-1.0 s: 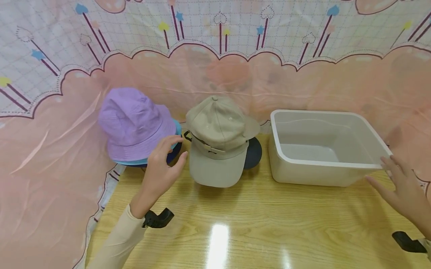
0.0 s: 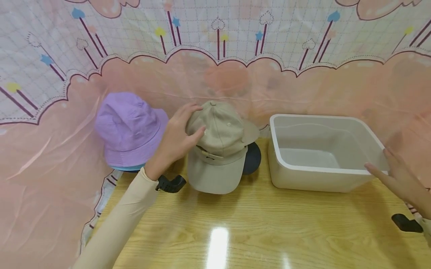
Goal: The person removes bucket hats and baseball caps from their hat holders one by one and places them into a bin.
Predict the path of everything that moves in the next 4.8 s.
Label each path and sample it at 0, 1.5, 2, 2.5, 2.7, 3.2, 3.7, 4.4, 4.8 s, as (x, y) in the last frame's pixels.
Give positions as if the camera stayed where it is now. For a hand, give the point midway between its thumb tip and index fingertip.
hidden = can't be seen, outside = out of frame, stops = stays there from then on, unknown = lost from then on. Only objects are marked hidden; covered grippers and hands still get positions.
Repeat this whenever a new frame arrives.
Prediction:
plain khaki baseball cap: (221, 128) (224, 130) (227, 124) (231, 116) (234, 114) (257, 113) (287, 116) (319, 129) (332, 137)
left hand: (200, 117) (213, 108) (217, 94) (223, 82) (227, 79) (254, 76) (285, 79) (318, 93) (330, 104)

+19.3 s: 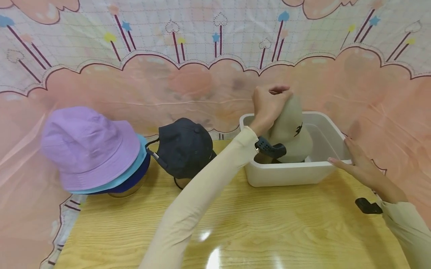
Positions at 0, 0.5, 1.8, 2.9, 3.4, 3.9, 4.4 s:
khaki cap with black R logo: (288, 132) (285, 139) (283, 147) (278, 147) stops
left hand: (286, 89) (280, 110) (264, 146) (254, 131) (238, 123) (227, 121) (212, 122)

